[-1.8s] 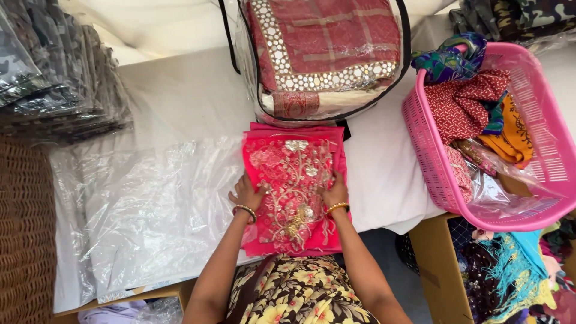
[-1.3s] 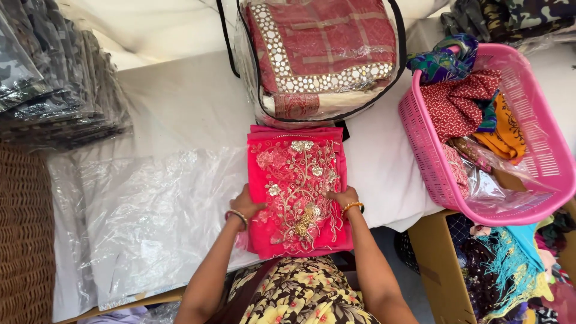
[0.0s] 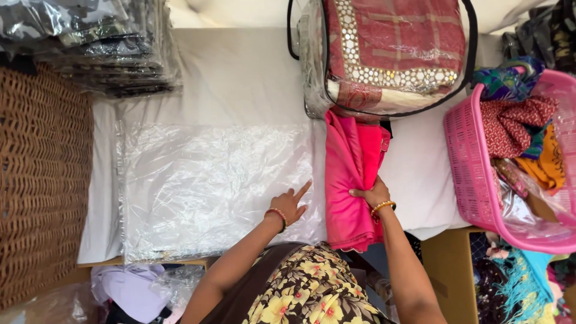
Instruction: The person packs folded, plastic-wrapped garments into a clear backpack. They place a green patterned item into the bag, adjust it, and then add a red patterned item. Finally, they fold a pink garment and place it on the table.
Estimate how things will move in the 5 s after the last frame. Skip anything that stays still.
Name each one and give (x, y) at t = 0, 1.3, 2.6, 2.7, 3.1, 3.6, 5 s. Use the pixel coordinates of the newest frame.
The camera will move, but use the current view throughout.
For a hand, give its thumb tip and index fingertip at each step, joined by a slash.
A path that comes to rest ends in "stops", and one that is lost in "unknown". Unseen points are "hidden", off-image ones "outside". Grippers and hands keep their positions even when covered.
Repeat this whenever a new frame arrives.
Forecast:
pink embroidered garment: (356, 182) (369, 199) (357, 191) (350, 187) (314, 175) (276, 172) (222, 183)
clear plastic packing bag: (219, 189) (217, 191) (210, 188) (206, 192) (215, 203) (219, 213) (216, 206)
left hand: (304, 207)/(308, 180) (367, 199)/(370, 198) (277, 185)/(280, 175) (275, 191)/(284, 173) (309, 203)/(319, 173) (339, 194)/(361, 171) (198, 229)/(194, 217)
right hand: (350, 192)/(366, 175) (372, 218)/(384, 192) (375, 203)/(375, 193) (366, 197)/(364, 190) (324, 191)/(327, 177) (285, 187)/(289, 174) (259, 204)/(251, 189)

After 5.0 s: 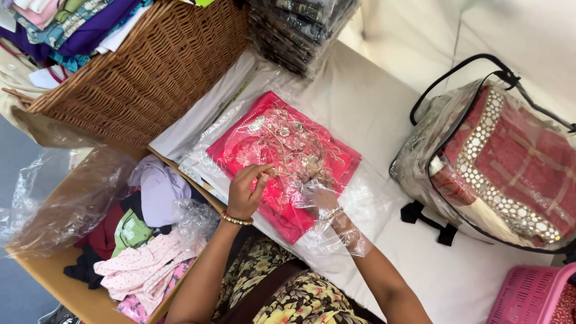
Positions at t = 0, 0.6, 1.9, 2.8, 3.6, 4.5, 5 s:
pink embroidered garment: (284, 164) (282, 164) (279, 166) (279, 160) (290, 150) (295, 172) (295, 174)
left hand: (268, 176)/(271, 166) (240, 189)/(240, 180) (250, 178)/(252, 169) (300, 260)/(317, 248) (268, 254)/(273, 244) (244, 224)/(245, 230) (296, 239)/(310, 225)
right hand: (301, 202)/(303, 186) (303, 184)/(304, 176) (275, 235)/(275, 201) (361, 173)/(377, 156) (371, 202)/(378, 203) (361, 199)/(361, 206) (356, 194)/(364, 199)

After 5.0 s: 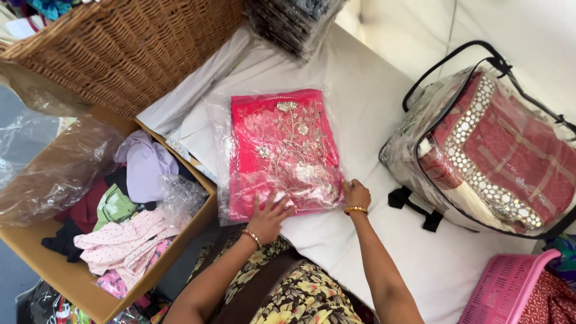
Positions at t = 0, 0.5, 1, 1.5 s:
pink embroidered garment: (284, 155) (288, 156) (288, 158) (289, 170)
clear plastic packing bag: (279, 155) (286, 156) (284, 160) (288, 172)
left hand: (281, 221)/(296, 207) (283, 219)/(294, 194) (276, 204)/(287, 193) (264, 127)/(265, 104)
right hand: (344, 180)/(352, 186) (302, 208)/(302, 210) (303, 232)/(312, 218) (298, 215)/(294, 207)

